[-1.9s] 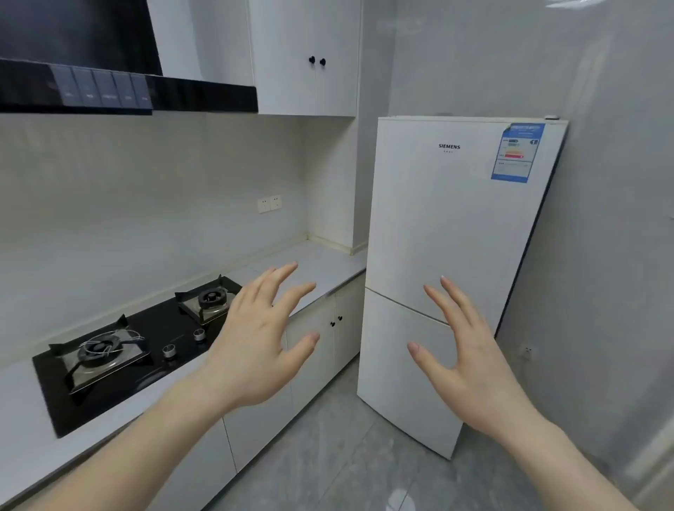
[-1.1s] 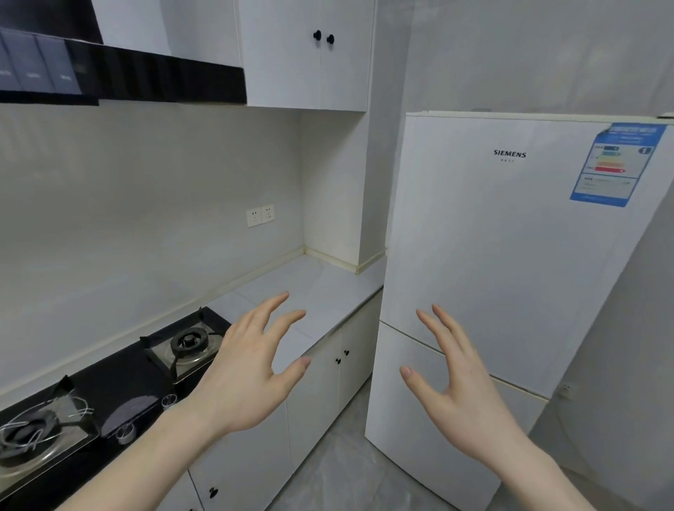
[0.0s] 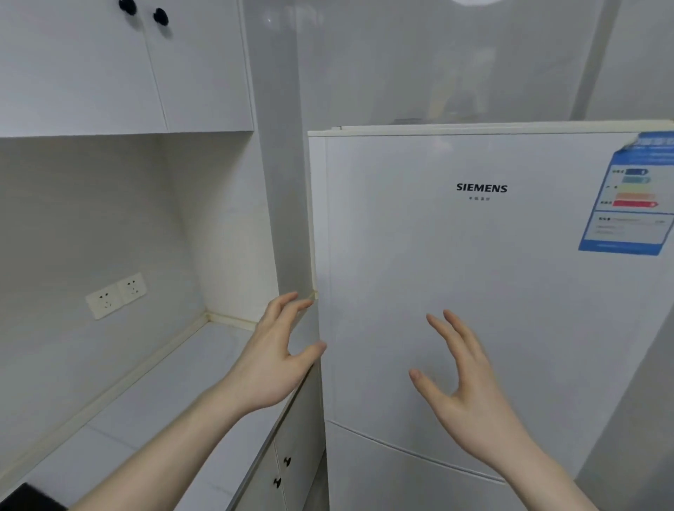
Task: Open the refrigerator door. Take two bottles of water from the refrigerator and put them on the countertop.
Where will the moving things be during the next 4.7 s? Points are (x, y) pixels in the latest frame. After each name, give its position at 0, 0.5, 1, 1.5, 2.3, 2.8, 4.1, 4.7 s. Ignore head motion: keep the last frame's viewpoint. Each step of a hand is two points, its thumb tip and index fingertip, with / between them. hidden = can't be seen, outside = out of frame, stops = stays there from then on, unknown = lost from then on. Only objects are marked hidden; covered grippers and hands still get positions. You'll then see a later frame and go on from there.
white upper refrigerator door: (474, 300) (476, 293) (472, 283) (482, 285) (483, 340) (533, 418) outside outside
left hand: (321, 339)/(312, 297) (334, 268)/(324, 250) (330, 265)/(327, 266) (323, 272)/(318, 268) (306, 386)/(301, 365) outside outside outside
right hand: (413, 373)/(428, 316) (414, 322)/(435, 274) (387, 319)/(414, 272) (368, 328)/(397, 280) (329, 468)/(371, 391) outside outside outside

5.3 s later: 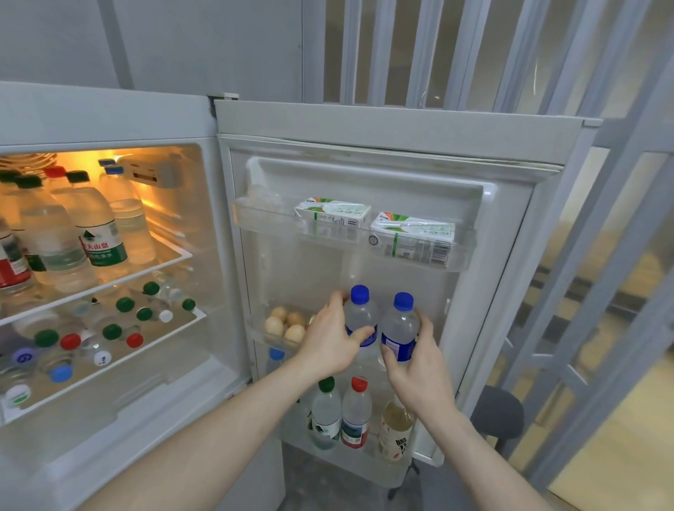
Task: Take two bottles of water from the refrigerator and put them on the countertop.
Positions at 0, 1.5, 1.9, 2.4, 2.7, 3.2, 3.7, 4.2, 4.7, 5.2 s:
small blue-capped water bottle: (360, 320) outside hidden hidden hidden hidden hidden hidden hidden hidden
small blue-capped water bottle: (399, 333) (44, 472) outside hidden hidden hidden hidden hidden hidden hidden
left hand: (372, 326)/(352, 296) outside unknown
right hand: (383, 345)/(413, 307) outside/(31, 465) outside unknown

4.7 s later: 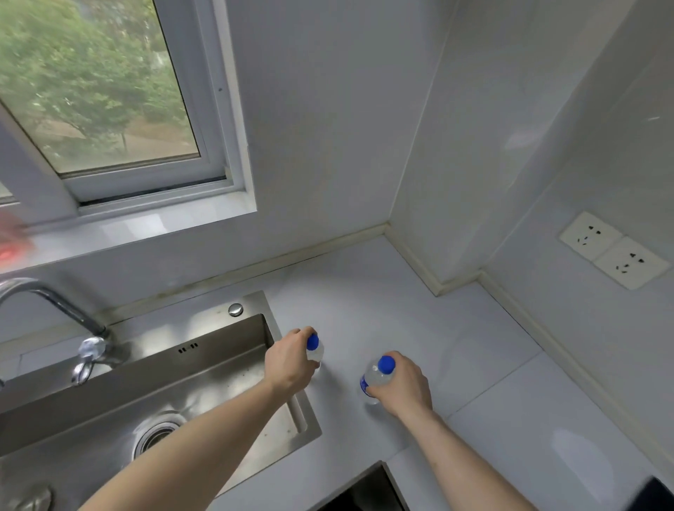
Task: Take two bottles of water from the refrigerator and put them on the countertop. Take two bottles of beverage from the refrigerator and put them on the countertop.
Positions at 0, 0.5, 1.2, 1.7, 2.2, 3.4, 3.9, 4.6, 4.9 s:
small blue-capped water bottle: (314, 353) (290, 295) (271, 256) (270, 254) (264, 253) hidden hidden hidden hidden
small blue-capped water bottle: (377, 379) (339, 318) (302, 262) (288, 248) (284, 243) hidden hidden hidden hidden
left hand: (319, 358)/(313, 337) (297, 298)/(286, 286) (276, 262)/(268, 251) (276, 262)/(265, 251) (268, 274)/(266, 248) outside unknown
right hand: (369, 386)/(378, 366) (335, 327)/(340, 313) (299, 272)/(303, 258) (286, 260)/(287, 251) (310, 280)/(315, 244) outside unknown

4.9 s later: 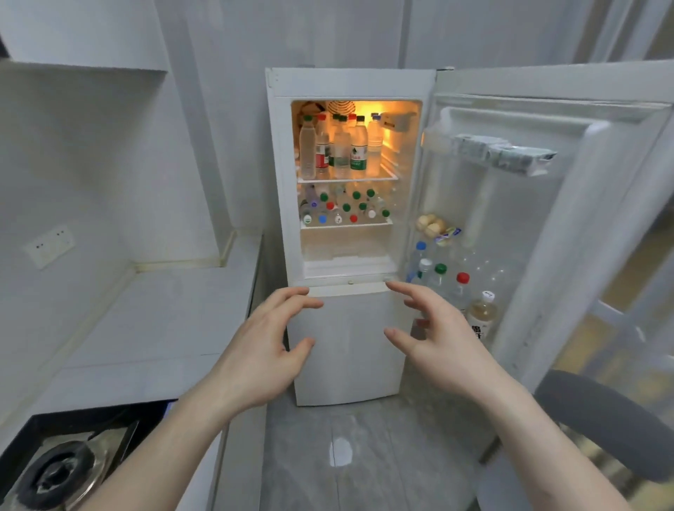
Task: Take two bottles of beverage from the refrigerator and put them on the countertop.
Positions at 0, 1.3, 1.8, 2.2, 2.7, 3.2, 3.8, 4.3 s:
red-capped clear bottle: (457, 293) (457, 293) (457, 293) (457, 293) (456, 301) (454, 304) (445, 294) (394, 280)
white-capped bottle of yellow tea: (479, 319) (479, 319) (479, 319) (479, 319) (477, 321) (475, 329) (466, 322) (432, 294)
left hand: (313, 335)/(325, 303) (445, 267)/(455, 251) (444, 283)/(456, 268) (450, 287)/(465, 273) (457, 281)/(469, 275) (458, 288)/(463, 279) (441, 285)/(447, 274) (400, 264)/(403, 253)
right hand: (388, 328)/(388, 280) (493, 268)/(494, 244) (494, 280)/(489, 268) (482, 308)/(492, 284) (480, 308)/(484, 283) (484, 310)/(478, 305) (474, 308)/(463, 304) (441, 267)/(435, 263)

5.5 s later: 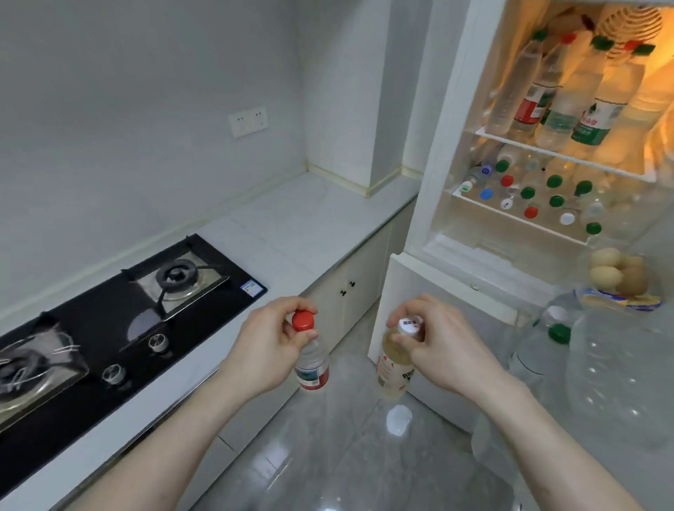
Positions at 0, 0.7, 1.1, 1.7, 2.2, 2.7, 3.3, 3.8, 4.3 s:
red-capped clear bottle: (310, 355) outside outside hidden hidden hidden hidden hidden hidden
white-capped bottle of yellow tea: (397, 360) (63, 450) outside outside outside outside outside outside outside
left hand: (313, 334)/(317, 317) outside outside unknown
right hand: (397, 332)/(389, 327) outside outside outside outside unknown

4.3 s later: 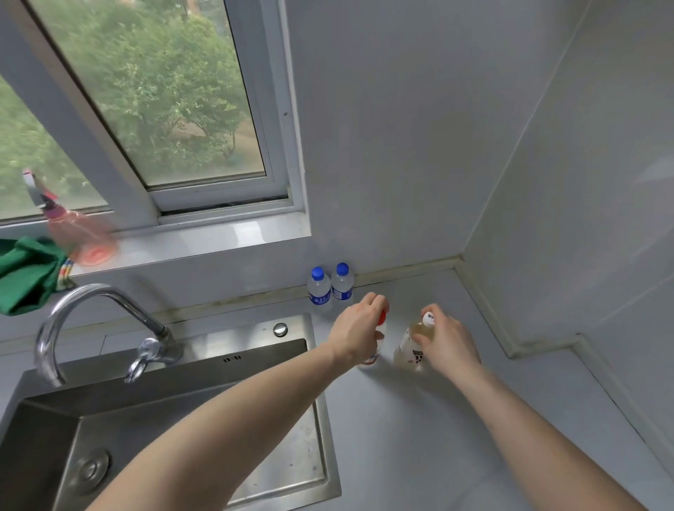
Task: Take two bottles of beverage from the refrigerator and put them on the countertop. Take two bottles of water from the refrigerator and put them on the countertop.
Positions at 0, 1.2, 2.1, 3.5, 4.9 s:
red-capped clear bottle: (372, 339) (369, 270) (365, 262) hidden hidden
white-capped bottle of yellow tea: (415, 343) (395, 287) (387, 277) (387, 277) hidden
left hand: (374, 334)/(380, 313) (365, 263)/(370, 247) (341, 300)/(347, 274) outside unknown
right hand: (417, 333)/(424, 318) (399, 272)/(402, 255) (389, 294)/(405, 258) unknown

